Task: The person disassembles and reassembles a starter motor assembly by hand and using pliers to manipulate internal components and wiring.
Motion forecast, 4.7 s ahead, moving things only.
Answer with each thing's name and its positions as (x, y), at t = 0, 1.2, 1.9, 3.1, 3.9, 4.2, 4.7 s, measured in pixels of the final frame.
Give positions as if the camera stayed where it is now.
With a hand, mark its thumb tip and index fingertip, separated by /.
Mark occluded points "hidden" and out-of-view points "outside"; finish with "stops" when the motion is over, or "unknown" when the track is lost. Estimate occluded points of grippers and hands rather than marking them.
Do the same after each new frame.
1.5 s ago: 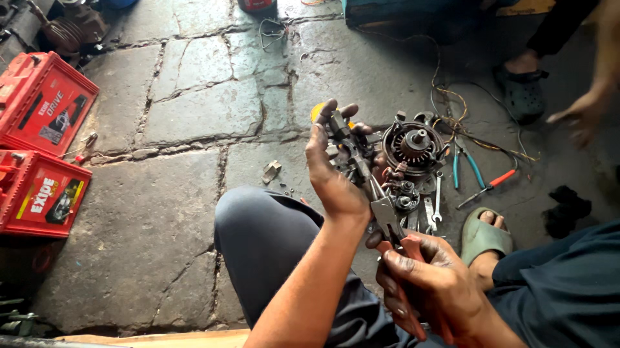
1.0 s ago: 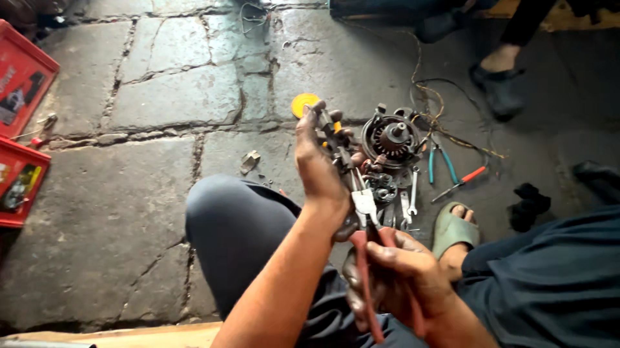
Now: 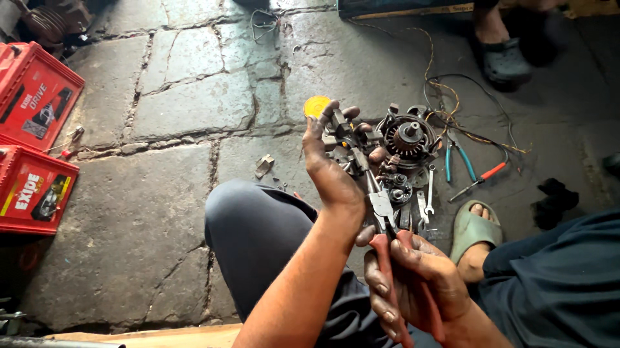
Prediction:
metal brush holder plate: (349, 143) (340, 144) (360, 154) (381, 127) (389, 135) stops
red-handled circlip pliers: (386, 218) (378, 219) (383, 224) (424, 208) (423, 209) (424, 209) (425, 218)
left hand: (306, 121)/(335, 104) (308, 124)/(326, 107) (311, 124)/(359, 135) (417, 160)/(357, 84) (405, 166)/(389, 90) (404, 166)/(389, 94) (409, 173)/(390, 97)
right hand: (402, 244)/(370, 240) (372, 240)/(373, 244) (379, 249)/(370, 244) (410, 240)/(405, 227) (411, 239)/(408, 226) (410, 238)/(406, 228) (415, 252)/(410, 239)

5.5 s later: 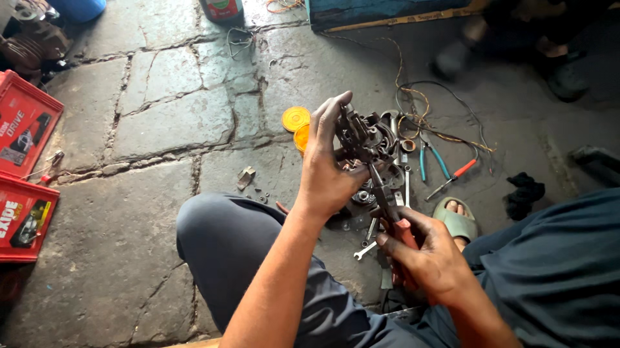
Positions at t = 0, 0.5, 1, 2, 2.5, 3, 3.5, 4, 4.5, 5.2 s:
metal brush holder plate: (355, 135) (357, 136) (358, 139) (346, 135) (336, 138) (330, 142) (352, 128) (356, 131) (353, 136) (354, 138)
red-handled circlip pliers: (391, 213) (394, 211) (392, 214) (393, 206) (392, 207) (392, 209) (392, 210) (395, 204) (382, 207) (375, 211)
left hand: (380, 162)/(346, 94) (377, 165)/(349, 96) (374, 164)/(350, 98) (371, 154)/(329, 97) (348, 133)/(324, 113) (344, 148)/(319, 122) (343, 128)/(340, 107) (348, 131)/(347, 111) (344, 126)/(332, 116) (355, 132)/(336, 116)
right hand: (379, 239)/(377, 232) (386, 239)/(381, 229) (379, 239)/(377, 221) (385, 221)/(397, 188) (377, 198)/(387, 170) unknown

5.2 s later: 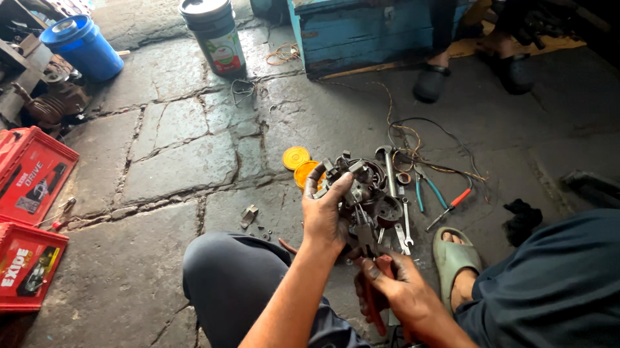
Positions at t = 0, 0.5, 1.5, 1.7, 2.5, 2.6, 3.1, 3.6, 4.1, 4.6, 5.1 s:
metal brush holder plate: (346, 182) (348, 181) (340, 185) (341, 186) (346, 185) (346, 185) (347, 192) (364, 205) (343, 195) (326, 189) (297, 176)
red-handled circlip pliers: (370, 251) (369, 251) (368, 260) (369, 260) (363, 257) (363, 256) (417, 223) (428, 221) (423, 220) (425, 221) (431, 233)
left hand: (345, 177)/(329, 162) (345, 177)/(328, 161) (329, 176)/(332, 160) (327, 177)/(333, 160) (324, 175)/(336, 174) (321, 176)/(332, 175) (334, 180)/(335, 178) (367, 197)/(349, 187) (340, 184)/(328, 174) (321, 178)/(309, 170) (310, 181)/(283, 164)
right hand: (365, 262)/(363, 278) (364, 259)/(361, 281) (366, 275)/(358, 279) (366, 272)/(358, 279) (359, 270)/(354, 280) (360, 267)/(357, 278) (388, 242)/(396, 235) (394, 237)/(405, 229) (401, 243)/(402, 230) (395, 248)/(402, 224) (410, 240)/(421, 246)

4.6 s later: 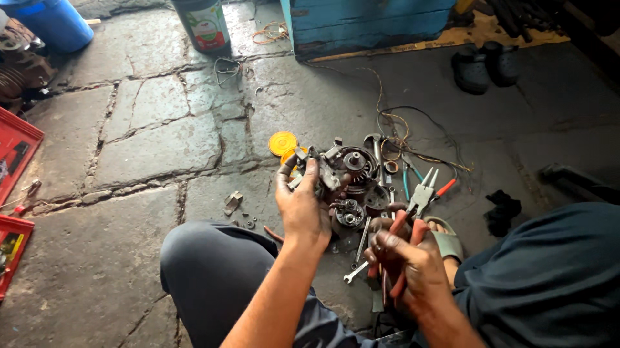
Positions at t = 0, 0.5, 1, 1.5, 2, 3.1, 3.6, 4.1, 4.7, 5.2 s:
metal brush holder plate: (316, 174) (287, 159) (139, 162) (189, 152) (189, 141) (369, 210) (377, 213) (405, 228) (403, 225) (410, 213)
red-handled circlip pliers: (415, 209) (415, 221) (314, 259) (312, 260) (309, 262) (339, 302) stops
left hand: (311, 162)/(298, 153) (300, 165)/(272, 145) (171, 156)/(153, 142) (176, 162)/(167, 146) (177, 151)/(165, 131) (357, 189)/(365, 175) (354, 186)/(364, 175) (398, 232)/(404, 193) (392, 236)/(402, 191) (394, 205)/(381, 189)
right hand: (384, 235)/(392, 212) (395, 228)/(406, 234) (315, 274)/(319, 262) (264, 226)/(268, 222) (303, 264)/(308, 253) (370, 251)/(380, 218) (390, 243)/(405, 201) (407, 243)/(417, 199) (400, 248)/(409, 207) (413, 225)/(423, 207)

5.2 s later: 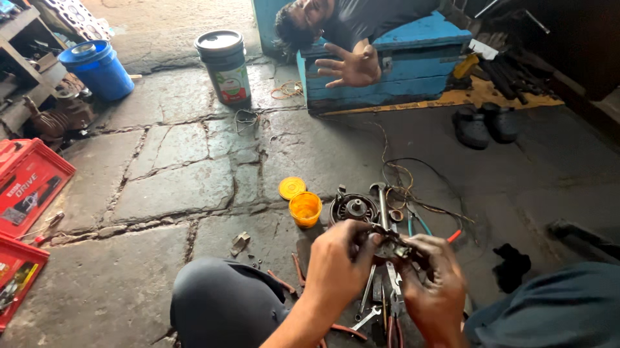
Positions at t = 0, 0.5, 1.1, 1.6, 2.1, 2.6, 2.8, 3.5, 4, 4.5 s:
metal brush holder plate: (392, 246) (373, 237) (236, 183) (217, 187) (252, 178) (258, 192) (261, 189) (301, 196) (311, 201) (310, 209)
red-handled circlip pliers: (334, 329) (323, 323) (317, 319) (316, 334) (319, 327) (321, 329) (321, 321) (350, 280) (354, 276) (353, 282)
left hand: (377, 239)/(367, 225) (380, 242)/(368, 206) (254, 191)/(245, 175) (229, 188)/(225, 180) (249, 184)/(250, 175) (253, 187)/(243, 181) (254, 190)/(242, 181) (302, 198)/(287, 178) (320, 206)/(305, 183) (321, 209)/(309, 186)
right hand: (396, 258)/(404, 242) (376, 251)/(383, 239) (329, 335)/(338, 323) outside/(329, 321) (318, 337)/(333, 321) (327, 343)/(334, 324) (327, 333)/(335, 329) (357, 309)/(342, 305) (361, 292)/(348, 303) (349, 312)/(354, 315)

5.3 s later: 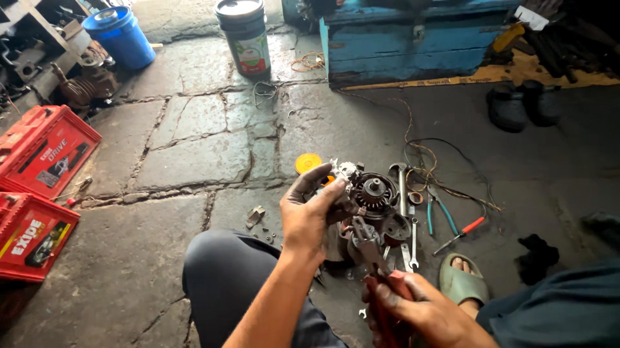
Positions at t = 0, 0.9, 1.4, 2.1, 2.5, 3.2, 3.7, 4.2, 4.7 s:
metal brush holder plate: (337, 189) (352, 191) (356, 189) (355, 181) (359, 178) (359, 180) (350, 177) (357, 181) (362, 180)
red-handled circlip pliers: (377, 267) (389, 262) (387, 259) (383, 254) (384, 252) (382, 254) (374, 265) (381, 261) (379, 264)
left hand: (339, 184)/(333, 166) (358, 209)/(346, 173) (367, 214)/(353, 170) (365, 215)/(350, 171) (369, 213)/(352, 181) (359, 212)/(368, 179) (363, 205)/(361, 174) (366, 213)/(369, 179) (361, 217)/(374, 187)
right hand: (378, 282)/(371, 291) (387, 282)/(367, 286) (387, 281)/(369, 278) (388, 273)/(366, 277) (389, 270)/(370, 275) (372, 269)/(372, 273) (372, 287)/(362, 285) (379, 283)/(369, 283) (383, 281)/(367, 288)

